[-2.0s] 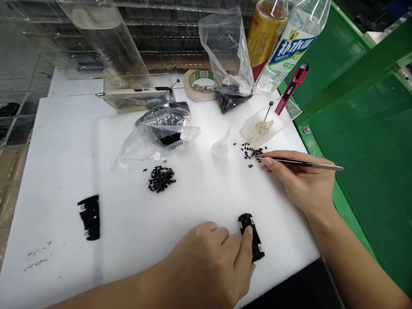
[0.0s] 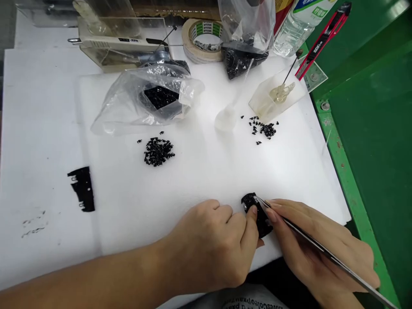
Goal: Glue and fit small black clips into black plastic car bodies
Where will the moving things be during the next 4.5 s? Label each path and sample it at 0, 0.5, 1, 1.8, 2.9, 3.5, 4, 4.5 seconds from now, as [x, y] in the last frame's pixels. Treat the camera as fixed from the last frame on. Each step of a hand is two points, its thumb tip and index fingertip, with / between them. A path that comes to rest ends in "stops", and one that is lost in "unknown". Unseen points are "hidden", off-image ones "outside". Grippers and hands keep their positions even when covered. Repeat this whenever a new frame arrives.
metal tweezers: [322, 251] [314, 255] [327, 225] [324, 230] [249, 143] [185, 143] [288, 110] [211, 136]
right hand: [275, 219]/[276, 213] [269, 219]/[266, 212] [276, 205]/[275, 196] [273, 208]/[273, 198] [232, 165]/[231, 167] [195, 177]/[201, 152] [264, 167]/[276, 167] [217, 161]/[227, 158]

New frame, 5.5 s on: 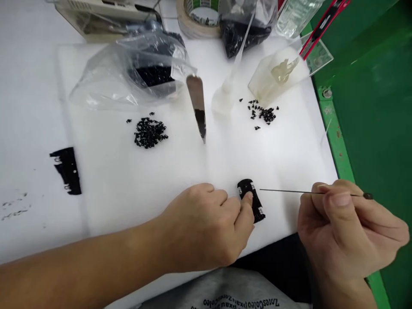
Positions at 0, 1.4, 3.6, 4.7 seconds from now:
black plastic car body: hidden hidden outside [238, 194]
small white glue bottle: [223, 98] [223, 98] [223, 98] [305, 176]
thin needle tool with black knob: [315, 192] [321, 41] [292, 49] [292, 49]
left hand: [246, 220]/[250, 199] [243, 217]/[250, 197] outside [237, 214]/[238, 196]
right hand: [327, 188]/[330, 200] outside/[360, 20] unknown

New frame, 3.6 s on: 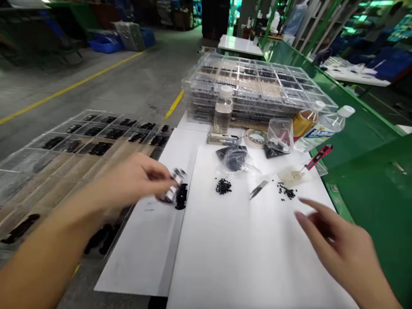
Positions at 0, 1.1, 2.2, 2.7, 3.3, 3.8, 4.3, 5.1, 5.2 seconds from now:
metal tweezers: [259, 189] [259, 189] [259, 189] [259, 189] [259, 189] [266, 188] [274, 195] [259, 186] [257, 187]
black plastic car body: [172, 186] [271, 244] [271, 244] [272, 244] [272, 244] [272, 245] [272, 245] [269, 241] [269, 242]
small white glue bottle: [268, 175] [317, 235] hidden [322, 236] [309, 211] hidden hidden hidden hidden
left hand: [178, 178]/[163, 187] [270, 262]/[272, 245] [267, 262]/[271, 246] [267, 263]/[272, 245] [269, 263]/[272, 245] [275, 267]/[265, 248] [272, 261]/[262, 251] [267, 247]/[256, 264] [266, 248]/[256, 266]

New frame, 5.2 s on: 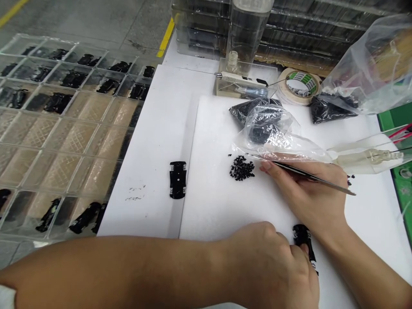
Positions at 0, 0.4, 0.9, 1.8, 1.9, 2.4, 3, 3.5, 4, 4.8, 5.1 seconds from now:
metal tweezers: [303, 174] [304, 175] [304, 176] [303, 172] [301, 173] [297, 175] [296, 170] [398, 265] outside [376, 298] [374, 271]
small black clip: hidden hidden hidden hidden hidden hidden [247, 149] [305, 204] [299, 232] hidden hidden
left hand: [299, 253]/[287, 281] [299, 255]/[285, 284] [300, 257]/[287, 283] [298, 259]/[287, 282] [298, 258]/[287, 281] [296, 262]/[285, 273] [297, 264]/[284, 278] [296, 265]/[285, 267] [289, 268]/[287, 278] [299, 274]/[290, 267] [299, 274]/[288, 268]
right hand: [267, 163]/[266, 159] [266, 165]/[265, 159] [264, 166]/[263, 158] [264, 162]/[262, 161] [263, 161]/[261, 161] [259, 161]/[259, 155] [259, 159]/[258, 160] [327, 224]/[327, 216] [319, 262]/[317, 256] [317, 252]/[320, 242] [318, 243]/[317, 230]

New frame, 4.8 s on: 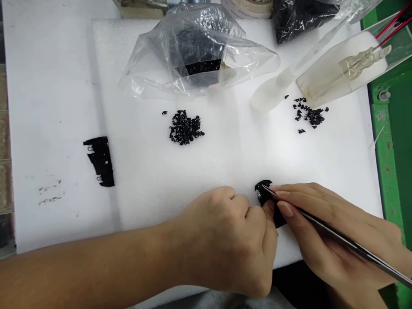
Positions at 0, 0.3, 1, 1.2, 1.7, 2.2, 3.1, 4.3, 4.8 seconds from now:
metal tweezers: [338, 236] [338, 210] [335, 222] [332, 245] [329, 247] [335, 231] [332, 194] [331, 201] [333, 194]
left hand: [267, 230]/[258, 226] [267, 230]/[255, 227] [268, 232]/[255, 227] [264, 228]/[256, 232] [262, 229]/[255, 233] [267, 231]/[259, 228] [261, 227]/[256, 233] [258, 222]/[255, 229] [258, 222]/[254, 228]
right hand: [283, 206]/[281, 197] [284, 196]/[279, 184] [284, 203]/[284, 193] [282, 210]/[278, 203] [280, 209]/[276, 203] [280, 205]/[279, 193] [286, 189]/[280, 186] [288, 194]/[285, 193] [287, 186]/[281, 184]

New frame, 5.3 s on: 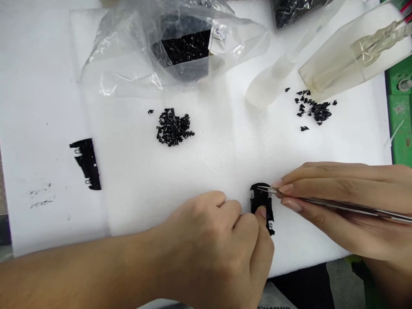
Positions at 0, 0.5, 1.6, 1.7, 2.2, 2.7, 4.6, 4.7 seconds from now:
metal tweezers: [338, 205] [338, 211] [342, 249] [328, 261] [314, 256] [313, 258] [332, 205] [332, 198]
left hand: [253, 230]/[253, 230] [254, 233]/[256, 228] [263, 236]/[258, 229] [264, 245]/[255, 241] [248, 249]/[247, 261] [249, 251]/[248, 261] [252, 234]/[252, 238] [251, 238]/[253, 235]
right hand: [287, 195]/[284, 201] [286, 200]/[284, 198] [293, 228]/[288, 217] [292, 233]/[286, 218] [299, 266]/[269, 228] [297, 274]/[268, 229] [288, 198]/[287, 186] [290, 190]/[288, 181]

